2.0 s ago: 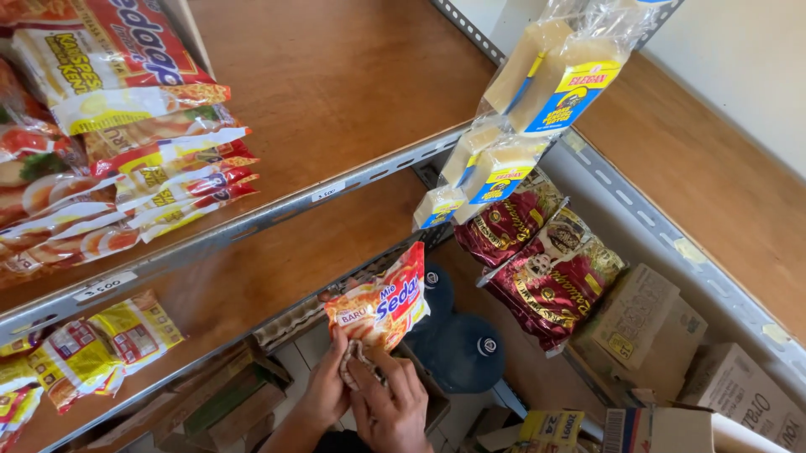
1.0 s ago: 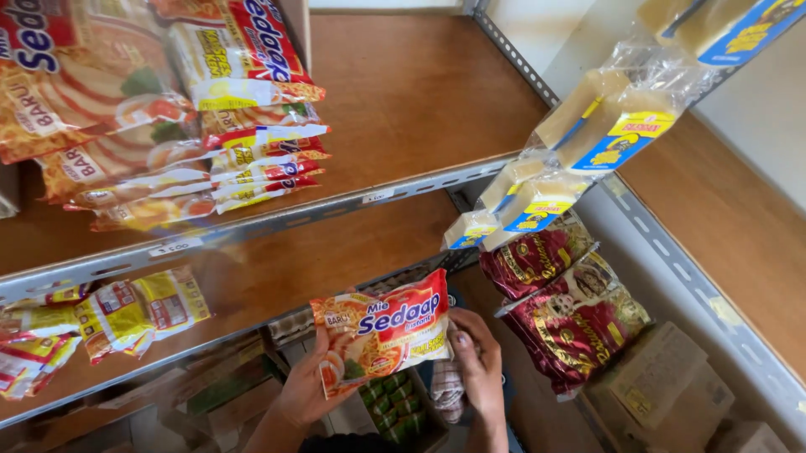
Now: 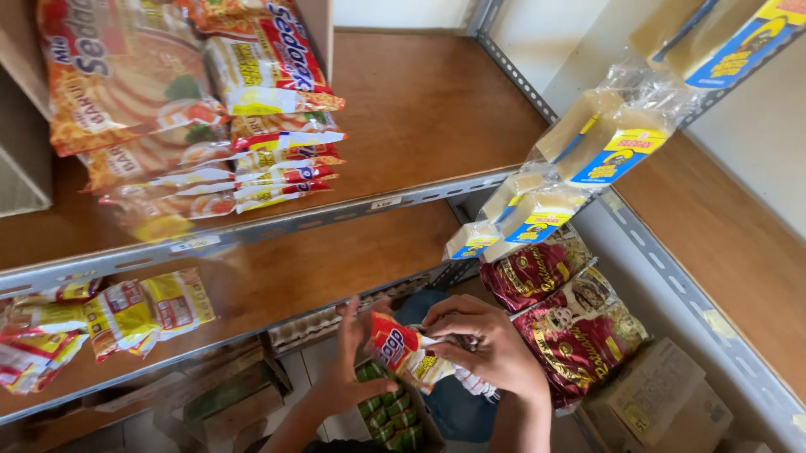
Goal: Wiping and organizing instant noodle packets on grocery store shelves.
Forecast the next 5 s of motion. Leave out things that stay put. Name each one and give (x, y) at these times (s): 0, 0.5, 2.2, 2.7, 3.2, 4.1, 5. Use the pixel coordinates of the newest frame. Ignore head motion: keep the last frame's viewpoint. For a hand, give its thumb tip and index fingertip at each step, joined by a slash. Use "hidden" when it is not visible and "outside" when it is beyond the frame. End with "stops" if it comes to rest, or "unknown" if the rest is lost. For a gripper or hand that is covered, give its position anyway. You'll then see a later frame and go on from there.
orange Mie Sedaap noodle packet: (405, 351) (372, 321) (188, 64) (168, 45) (130, 39) stops
checkered cloth: (474, 375) (380, 319) hidden hidden hidden (336, 282) (336, 376)
left hand: (388, 378)/(350, 296) (385, 366)/(361, 311) (274, 157)/(195, 12) (236, 97)/outside (278, 156)/(270, 98) (250, 188)/(235, 132) (200, 348)/(190, 315)
right hand: (431, 352)/(430, 336) (383, 328)/(379, 317) unknown

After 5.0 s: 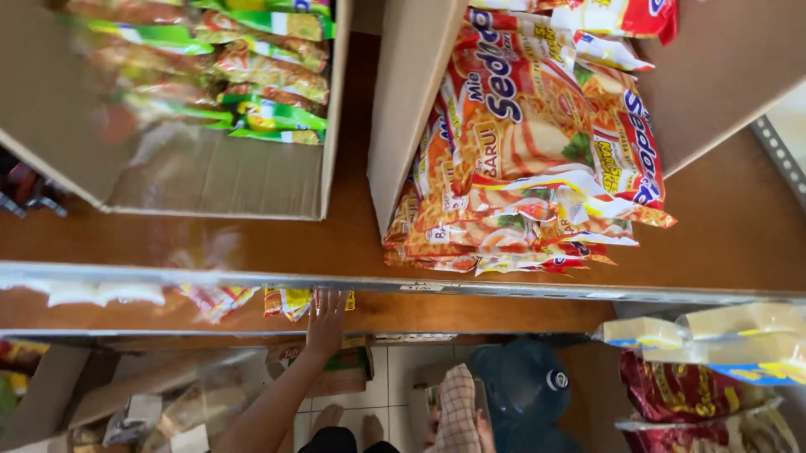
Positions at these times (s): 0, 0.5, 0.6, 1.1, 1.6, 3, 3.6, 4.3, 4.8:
orange Mie Sedaap noodle packet: (343, 301) (347, 297) (349, 298) (349, 298) (390, 355) (444, 404) (407, 387) (409, 430) (400, 418)
checkered cloth: (488, 444) outside outside (402, 432) (398, 368) (393, 412) (437, 393) (472, 428) outside
left hand: (339, 324)/(340, 292) (341, 298)/(342, 290) (342, 296)/(342, 288) (325, 292)/(330, 291) (358, 363)/(365, 337) (364, 350)/(402, 340) (366, 375)/(388, 381) (361, 338)/(398, 339) (362, 347)/(395, 340)

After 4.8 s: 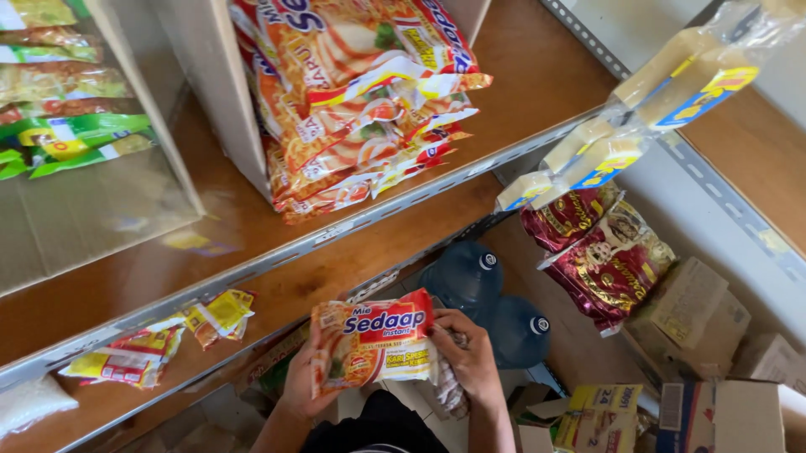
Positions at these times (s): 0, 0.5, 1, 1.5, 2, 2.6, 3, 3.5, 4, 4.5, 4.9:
orange Mie Sedaap noodle packet: (373, 340) (393, 326) (419, 337) (477, 316) (545, 305) (548, 308) (556, 311) (568, 318) (567, 333) (576, 341) (555, 308)
checkered cloth: (448, 384) (386, 368) (478, 308) (540, 303) (617, 299) (624, 301) (614, 318) (618, 307) (630, 302) (641, 312) (577, 363)
left hand: (324, 331)/(350, 310) (362, 309)/(407, 321) (413, 310)/(444, 315) (458, 286)/(488, 288) (526, 283)/(552, 280) (528, 291)/(547, 280) (534, 292)/(558, 286) (560, 306)/(571, 289) (560, 312)/(577, 306) (576, 319)/(589, 310) (533, 292)/(555, 292)
right hand: (435, 330)/(429, 328) (379, 383)/(379, 365) (466, 321)/(500, 292) (536, 324)/(549, 292) (611, 318)/(615, 298) (607, 320)/(615, 301) (609, 323)/(609, 310) (615, 317)/(612, 302) (624, 312)/(622, 299) (632, 330)/(635, 315) (585, 361)/(591, 353)

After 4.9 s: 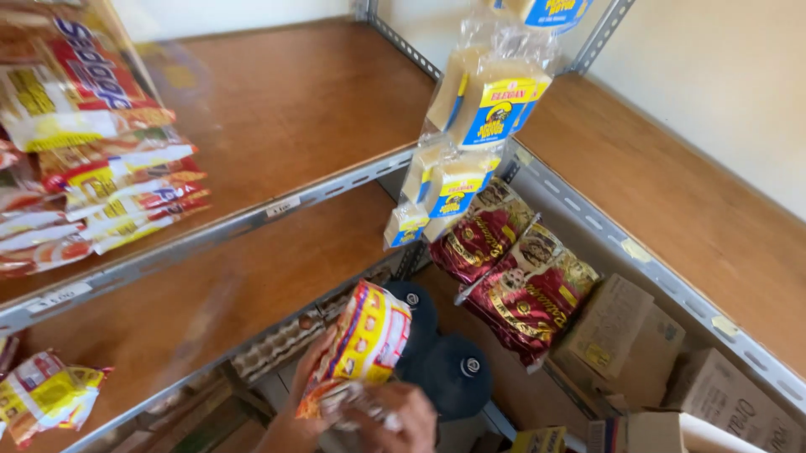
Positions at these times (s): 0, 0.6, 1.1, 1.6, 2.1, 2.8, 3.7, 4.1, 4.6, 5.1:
orange Mie Sedaap noodle packet: (361, 342) (366, 354) (380, 343) (352, 338) (360, 326) (397, 366) (392, 358) (367, 344) (386, 353) (382, 352)
checkered cloth: (350, 409) (408, 362) (386, 372) (387, 360) (385, 373) (458, 405) (441, 316) (433, 336) (434, 334) (424, 331)
left hand: (330, 327)/(367, 323) (346, 331)/(384, 328) (354, 331)/(393, 329) (321, 317)/(354, 309) (329, 322)/(374, 312) (337, 341)/(361, 353) (364, 356)/(380, 337) (314, 343)/(332, 304) (350, 353)/(372, 316) (350, 347)/(374, 312)
right hand: (367, 404)/(364, 395) (398, 375)/(397, 356) (384, 383)/(386, 371) (385, 383)/(387, 360) (363, 391)/(383, 359) (462, 346)/(451, 326) (436, 337)/(432, 318) (429, 350)/(427, 331) (428, 344)/(427, 326) (415, 345)/(417, 325)

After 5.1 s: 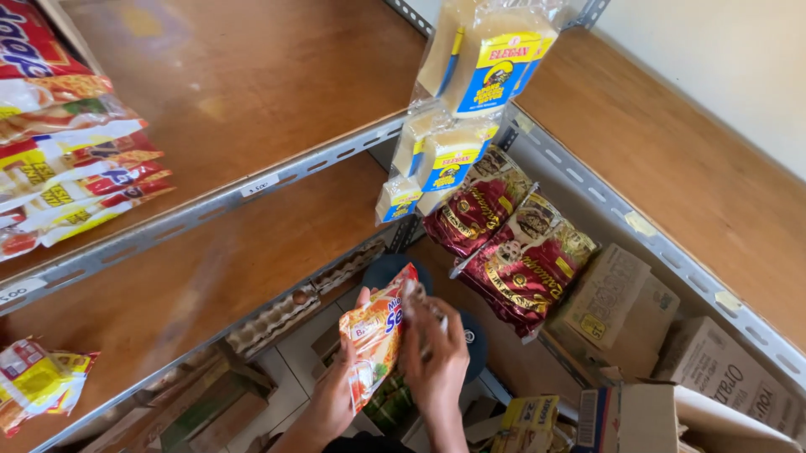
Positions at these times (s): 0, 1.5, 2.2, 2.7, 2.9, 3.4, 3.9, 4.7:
orange Mie Sedaap noodle packet: (375, 335) (385, 349) (405, 332) (364, 336) (355, 358) (340, 351) (337, 331) (383, 343)
checkered cloth: (419, 312) (458, 353) (445, 372) (347, 379) (414, 322) (388, 308) (393, 316) (416, 343)
left hand: (342, 332)/(367, 293) (327, 323)/(365, 300) (323, 305)/(336, 302) (340, 309)/(379, 316) (346, 318)/(380, 321) (331, 332)/(367, 331) (328, 304)/(362, 305) (372, 319)/(403, 324)
right hand: (411, 327)/(412, 306) (459, 325)/(461, 315) (437, 342)/(436, 333) (352, 399)/(348, 386) (396, 333)/(390, 323) (377, 328)/(374, 313) (381, 330)/(381, 309) (403, 351)/(405, 341)

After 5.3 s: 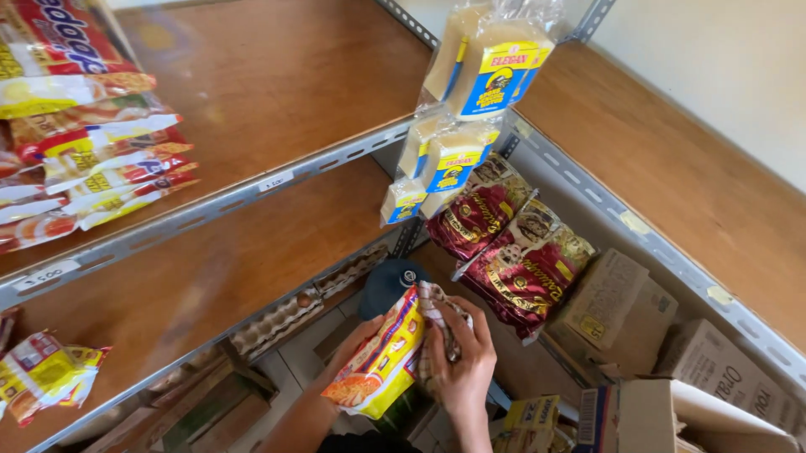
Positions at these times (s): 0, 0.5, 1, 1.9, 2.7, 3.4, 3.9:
orange Mie Sedaap noodle packet: (382, 356) (366, 339) (352, 322) (354, 330) (390, 327) (396, 355) (375, 341)
checkered cloth: (437, 321) (411, 343) (339, 378) (429, 332) (426, 413) (464, 371) (417, 302)
left hand: (377, 314)/(410, 324) (358, 298)/(393, 305) (339, 295)/(369, 295) (337, 296)/(368, 296) (333, 293)/(322, 269) (367, 317)/(399, 320) (349, 315)/(380, 300)
right hand: (432, 331)/(433, 310) (397, 360)/(395, 345) (359, 387)/(350, 369) (435, 318)/(433, 304) (426, 367)/(417, 338) (454, 327)/(450, 318) (414, 320)/(411, 304)

